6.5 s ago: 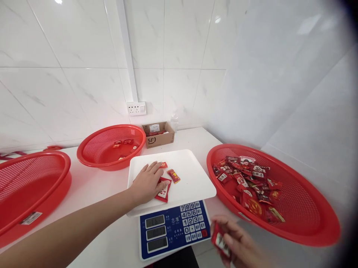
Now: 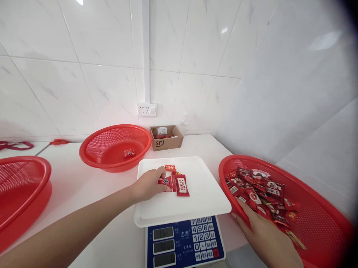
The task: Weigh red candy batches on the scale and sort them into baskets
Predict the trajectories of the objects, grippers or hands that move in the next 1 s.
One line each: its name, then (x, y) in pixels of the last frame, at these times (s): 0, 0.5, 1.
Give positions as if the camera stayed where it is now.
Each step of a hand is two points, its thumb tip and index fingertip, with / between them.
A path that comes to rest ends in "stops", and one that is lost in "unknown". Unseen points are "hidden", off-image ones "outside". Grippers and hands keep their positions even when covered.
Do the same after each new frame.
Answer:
red candy packet with white print: (167, 182) (135, 144) (130, 157)
left hand: (170, 187)/(162, 181) (139, 146)/(138, 140) (194, 194)/(187, 174)

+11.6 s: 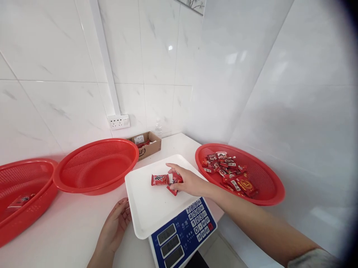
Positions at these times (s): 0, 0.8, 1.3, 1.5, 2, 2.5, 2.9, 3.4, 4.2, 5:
red candy packet with bold black and white lettering: (159, 179) (161, 180) (159, 180) (159, 180) (158, 181) (154, 183) (156, 184) (159, 183) (150, 179) (145, 185)
red and black candy packet: (174, 179) (170, 181) (170, 178) (170, 178) (167, 183) (166, 189) (169, 187) (174, 184) stops
dark red candy packet: (173, 188) (178, 183) (181, 181) (181, 182) (175, 185) (176, 187) (178, 189) (179, 191) (172, 184) (173, 181)
small red candy packet: hidden hidden (176, 171) (176, 171) (173, 172) (169, 173) stops
left hand: (128, 201)/(128, 200) (130, 201)/(130, 202) (131, 202)/(131, 202) (131, 203)/(132, 201) (131, 201)/(131, 201) (130, 200)/(130, 201) (129, 201)/(128, 200) (115, 198)/(114, 198) (180, 182)/(176, 174) (185, 181)/(178, 170)
right hand: (171, 187)/(166, 164) (170, 184)/(168, 179) (181, 172)/(174, 169) (182, 176)/(176, 171) (169, 191)/(163, 176) (161, 207)/(152, 186) (163, 210)/(155, 189) (224, 183)/(219, 174) (228, 186)/(222, 180) (230, 185)/(223, 186)

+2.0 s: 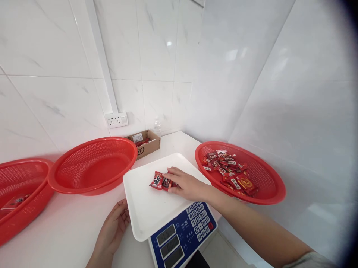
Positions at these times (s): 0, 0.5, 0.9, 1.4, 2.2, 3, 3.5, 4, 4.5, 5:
red candy packet with bold black and white lettering: (157, 180) (153, 183) (155, 184) (158, 183) (149, 179) (143, 185) (145, 186) (146, 187) stops
red and black candy packet: (167, 182) (166, 190) (169, 188) (174, 185) (174, 185) (174, 185) (174, 185) (174, 185) (174, 185) (162, 186)
dark red candy packet: (175, 185) (176, 187) (177, 188) (179, 190) (172, 183) (172, 181) (174, 180) (176, 180) (179, 180) (168, 179)
red candy with narrow white label: (208, 168) (208, 168) (208, 168) (208, 168) (208, 168) (208, 168) (211, 168) (202, 163) (188, 155) (155, 197)
left hand: (130, 201)/(130, 201) (129, 201)/(128, 202) (127, 201)/(126, 200) (112, 199)/(111, 199) (180, 181)/(175, 173) (185, 181)/(177, 169) (222, 180)/(222, 174) unknown
right hand: (168, 191)/(162, 175) (160, 207)/(151, 186) (163, 211)/(154, 189) (225, 182)/(220, 173) (228, 185)/(223, 179) (231, 184)/(223, 184) (230, 190)/(226, 189) (229, 192)/(228, 191) (225, 185)/(219, 176) (169, 201)/(162, 185)

